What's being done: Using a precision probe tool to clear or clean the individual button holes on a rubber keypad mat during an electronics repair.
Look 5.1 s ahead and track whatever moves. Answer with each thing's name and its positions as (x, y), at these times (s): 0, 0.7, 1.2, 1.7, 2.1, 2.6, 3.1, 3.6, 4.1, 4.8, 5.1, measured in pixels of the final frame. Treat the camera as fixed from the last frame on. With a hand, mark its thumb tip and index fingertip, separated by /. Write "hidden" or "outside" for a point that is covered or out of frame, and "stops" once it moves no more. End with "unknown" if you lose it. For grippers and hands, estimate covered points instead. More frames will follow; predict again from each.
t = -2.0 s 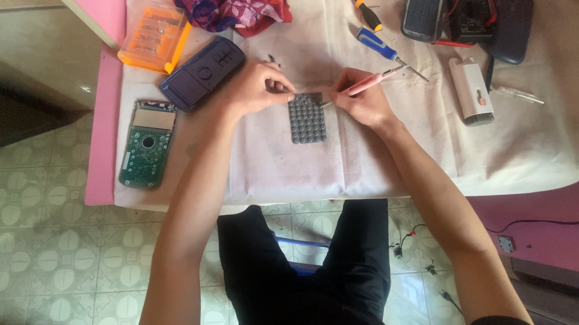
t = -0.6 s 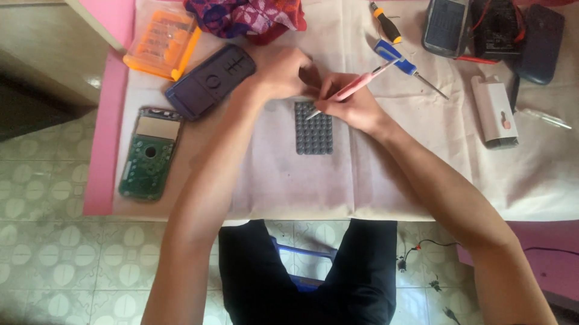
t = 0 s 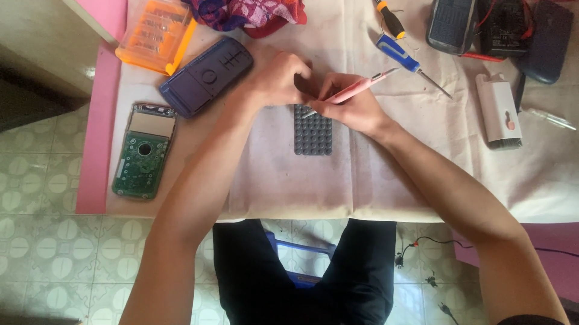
pink precision probe tool: (350, 91) (343, 94) (347, 94) (345, 95) (358, 88) (353, 89) (352, 90) (359, 86) (362, 84) (368, 80) (366, 81)
grey rubber keypad mat: (313, 129) (314, 122) (314, 118) stops
left hand: (311, 103)/(301, 95) (312, 95)/(314, 92) (315, 100)/(311, 92) (310, 93)/(311, 90) (315, 94)/(311, 84) (317, 92)/(312, 86) (320, 92)/(311, 87) (320, 95)/(314, 86) stops
right hand: (310, 104)/(326, 105) (306, 107)/(319, 106) (310, 104)/(321, 104) (308, 106)/(318, 105) (315, 98)/(329, 98) (317, 99)/(327, 101) (317, 98)/(328, 101) (322, 96)/(333, 99) (325, 96)/(336, 97) stops

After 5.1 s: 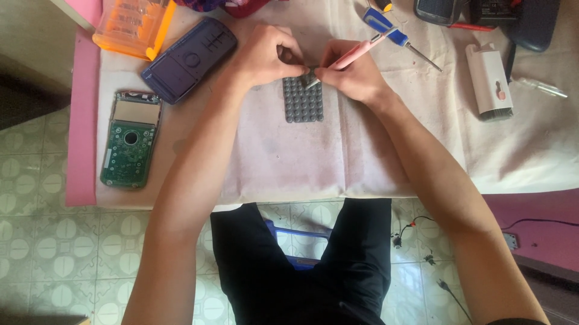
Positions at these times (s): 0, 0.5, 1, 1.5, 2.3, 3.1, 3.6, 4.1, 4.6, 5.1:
pink precision probe tool: (353, 56) (355, 55) (358, 53) (358, 53) (358, 52) (359, 50) (363, 47) stops
right hand: (317, 74)/(326, 75) (317, 70)/(329, 70) (322, 72)/(332, 71) (323, 73)/(333, 73) (322, 74)/(330, 72) (327, 73)/(336, 72) stops

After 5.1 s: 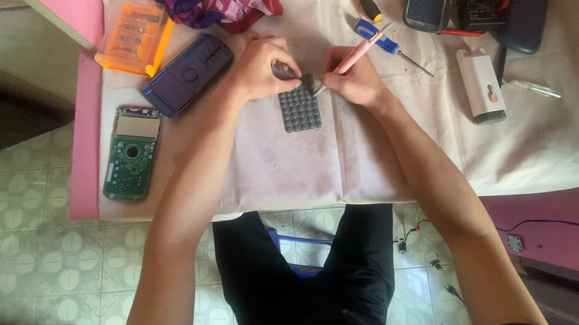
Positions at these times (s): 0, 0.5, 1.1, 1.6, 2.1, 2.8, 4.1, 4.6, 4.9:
pink precision probe tool: (355, 58) (352, 59) (355, 59) (349, 63) (350, 63) (349, 65) (343, 68) (336, 74) (340, 72)
left hand: (300, 83)/(299, 78) (300, 83)/(298, 79) (298, 82)/(297, 76) (288, 87)/(283, 76) (291, 88)/(288, 75) (294, 87)/(293, 75) (296, 88)/(293, 74) (293, 89)/(289, 75) (288, 83)/(285, 67)
right hand: (323, 82)/(331, 80) (321, 86)/(329, 82) (322, 82)/(330, 81) (311, 83)/(320, 82) (313, 83)/(324, 83) (314, 87)/(324, 85) (307, 90)/(318, 89) (300, 89)/(309, 88) (302, 87)/(311, 87)

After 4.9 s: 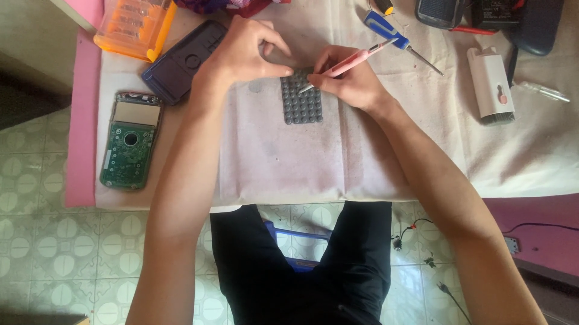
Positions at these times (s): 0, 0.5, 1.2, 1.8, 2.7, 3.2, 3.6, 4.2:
pink precision probe tool: (348, 64) (343, 68) (346, 68) (346, 68) (339, 75) (335, 78) stops
left hand: (293, 73)/(291, 57) (282, 91)/(261, 79) (282, 93)/(264, 82) (281, 92)/(265, 83) stops
right hand: (308, 79)/(318, 79) (305, 84)/(314, 82) (306, 85)/(315, 83) (308, 86)/(317, 83) (301, 89)/(311, 90) (297, 89)/(303, 88) stops

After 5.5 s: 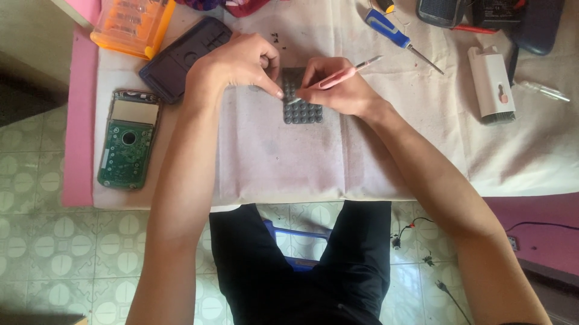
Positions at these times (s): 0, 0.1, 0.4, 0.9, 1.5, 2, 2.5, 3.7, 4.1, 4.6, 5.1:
pink precision probe tool: (336, 79) (334, 83) (337, 78) (341, 73) (340, 73) (341, 72) (346, 70) (355, 58) (355, 64) (362, 58) (360, 56)
right hand: (297, 95)/(305, 93) (296, 96)/(305, 94) (299, 95)/(308, 94) (302, 89)/(313, 90) (301, 90)/(312, 91) (301, 88)/(313, 88) (307, 88)/(320, 88) (316, 82)/(329, 80) (315, 87)/(329, 85) (320, 76)/(334, 77) (327, 81)/(344, 81)

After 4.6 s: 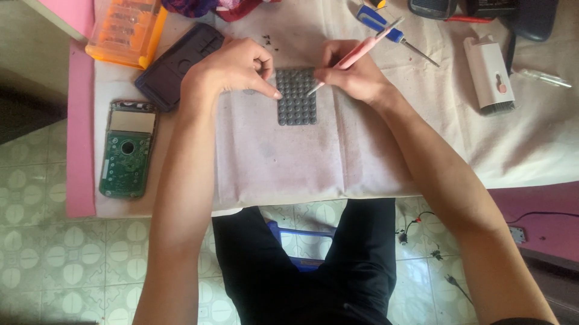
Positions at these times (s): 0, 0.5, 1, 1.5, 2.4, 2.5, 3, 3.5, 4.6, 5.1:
pink precision probe tool: (355, 55) (352, 53) (350, 58) (354, 53) (347, 62) (347, 59) (347, 61) (344, 62) (343, 61) (341, 65)
right hand: (313, 75)/(327, 75) (321, 80)/(338, 79) (319, 85)/(331, 84) (317, 81)/(335, 79) (313, 90)/(331, 88) (319, 92)/(335, 89) (313, 89)/(329, 89) (304, 85)/(324, 86) (310, 95)/(332, 89) (301, 94)/(317, 93)

